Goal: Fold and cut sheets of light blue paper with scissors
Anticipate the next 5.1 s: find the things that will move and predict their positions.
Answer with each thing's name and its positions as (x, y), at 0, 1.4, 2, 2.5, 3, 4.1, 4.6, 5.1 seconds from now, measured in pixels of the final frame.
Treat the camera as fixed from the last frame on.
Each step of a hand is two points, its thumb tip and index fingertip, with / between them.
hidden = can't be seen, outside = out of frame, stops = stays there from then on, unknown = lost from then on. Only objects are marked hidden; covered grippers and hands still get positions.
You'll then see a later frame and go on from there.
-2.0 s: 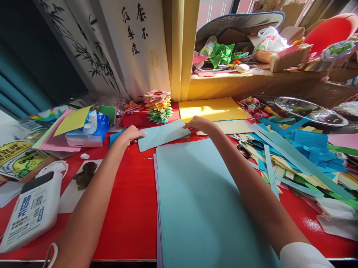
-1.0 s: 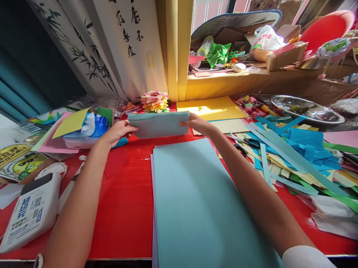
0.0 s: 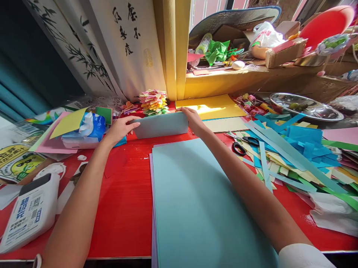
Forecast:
small stack of light blue paper strips: (161, 125) (157, 124) (157, 122) (159, 132) (159, 133) stops
large stack of light blue and purple sheets: (201, 205) (201, 205) (201, 205) (201, 205) (201, 205) (194, 200) (200, 216) (198, 204)
left hand: (140, 124)/(142, 120) (140, 131)/(138, 131) (140, 130)/(136, 132) (143, 138)/(136, 137) (141, 136)/(138, 130) outside (190, 249)/(193, 234) (177, 145)/(174, 149)
right hand: (182, 107)/(177, 112) (180, 128)/(176, 124) (179, 126)/(176, 124) (179, 132)/(183, 128) (179, 130)/(180, 121) outside/(224, 262) outside unknown

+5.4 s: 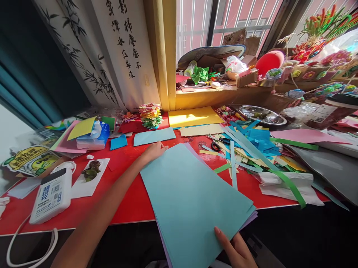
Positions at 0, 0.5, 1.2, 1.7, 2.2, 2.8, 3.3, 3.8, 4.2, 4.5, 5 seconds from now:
large stack of light blue and purple sheets: (191, 197) (208, 155) (203, 153) (203, 154) (203, 156) (205, 158) (208, 154) (202, 151) (185, 192) (179, 189) (173, 187)
left hand: (169, 147)/(164, 152) (152, 149)/(151, 140) (142, 147)/(137, 139) (138, 139)/(129, 125) (124, 129)/(124, 129) unknown
right hand: (219, 227)/(211, 212) (246, 173)/(240, 169) (250, 156)/(250, 152) (252, 148)/(254, 144) (252, 149)/(254, 147) (253, 151)/(256, 148) (257, 147)/(261, 149) (251, 152)/(246, 152) (231, 190)/(221, 185) (218, 197)/(212, 181) (213, 198)/(209, 182)

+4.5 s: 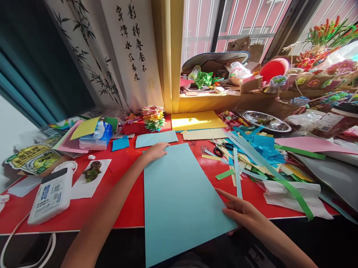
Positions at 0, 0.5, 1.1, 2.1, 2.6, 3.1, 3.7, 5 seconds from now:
large stack of light blue and purple sheets: (180, 194) (174, 191) (174, 191) (175, 181) stops
left hand: (167, 152)/(171, 147) (159, 144)/(159, 139) (158, 143)/(159, 141) (179, 241)/(181, 221) (176, 240)/(181, 223) (175, 242)/(181, 224) (179, 227)/(184, 212) (188, 229)/(187, 213)
right hand: (222, 205)/(215, 187) (216, 206)/(211, 188) (219, 204)/(211, 195) (220, 224)/(209, 207) (216, 230)/(206, 214) (208, 231)/(198, 216) (204, 229)/(195, 215) (205, 230)/(195, 215)

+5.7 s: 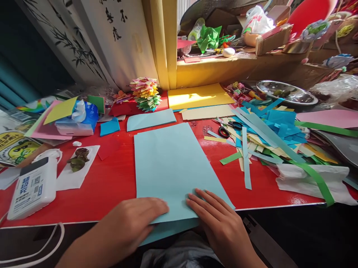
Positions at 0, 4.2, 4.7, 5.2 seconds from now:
light blue paper sheet: (171, 167) (177, 156) (176, 157) (173, 159)
left hand: (152, 218)/(169, 209) (176, 153)/(189, 146) (185, 158)/(188, 146) (203, 181)/(207, 164)

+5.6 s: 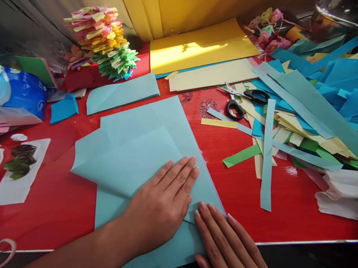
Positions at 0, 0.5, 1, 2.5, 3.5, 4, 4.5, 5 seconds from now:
light blue paper sheet: (147, 159) (156, 161) (145, 160) (135, 167) (119, 187) (128, 178) (132, 174) (133, 174)
black-handled scissors: (239, 99) (239, 99) (239, 99) (239, 99) (236, 100) (257, 61) (349, 0) (229, 67)
left hand: (186, 195)/(199, 171) (146, 174)/(159, 151) (83, 172)/(92, 146) (100, 210)/(100, 196) (63, 190)/(85, 179) (100, 152)/(111, 135) (116, 146)/(122, 128) (123, 150)/(126, 129)

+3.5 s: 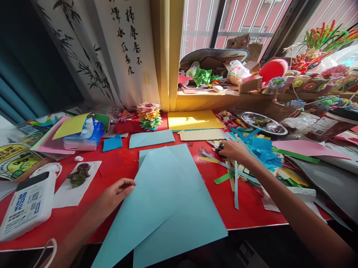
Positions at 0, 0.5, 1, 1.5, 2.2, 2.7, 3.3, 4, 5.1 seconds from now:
large stack of light blue and purple sheets: (187, 216) (187, 216) (187, 216) (187, 216) (181, 224) (179, 230) (179, 230) (183, 220) (185, 217)
light blue paper sheet: (159, 190) (159, 189) (161, 187) (161, 188) (168, 188) (168, 189) (166, 188) (164, 186) (166, 183)
black-handled scissors: (218, 149) (222, 135) (242, 126) (212, 137) (169, 154) (168, 156) (201, 154) (207, 154) (198, 166)
left hand: (133, 186)/(135, 186) (148, 169)/(150, 161) (154, 167)/(157, 158) (159, 170)/(159, 158) (161, 173)/(163, 165) (121, 233)/(127, 209) (120, 193)/(125, 186) (139, 166)/(145, 162) (154, 169)/(156, 165)
right hand: (220, 151)/(221, 149) (225, 139)/(223, 131) (241, 128)/(246, 121) unknown

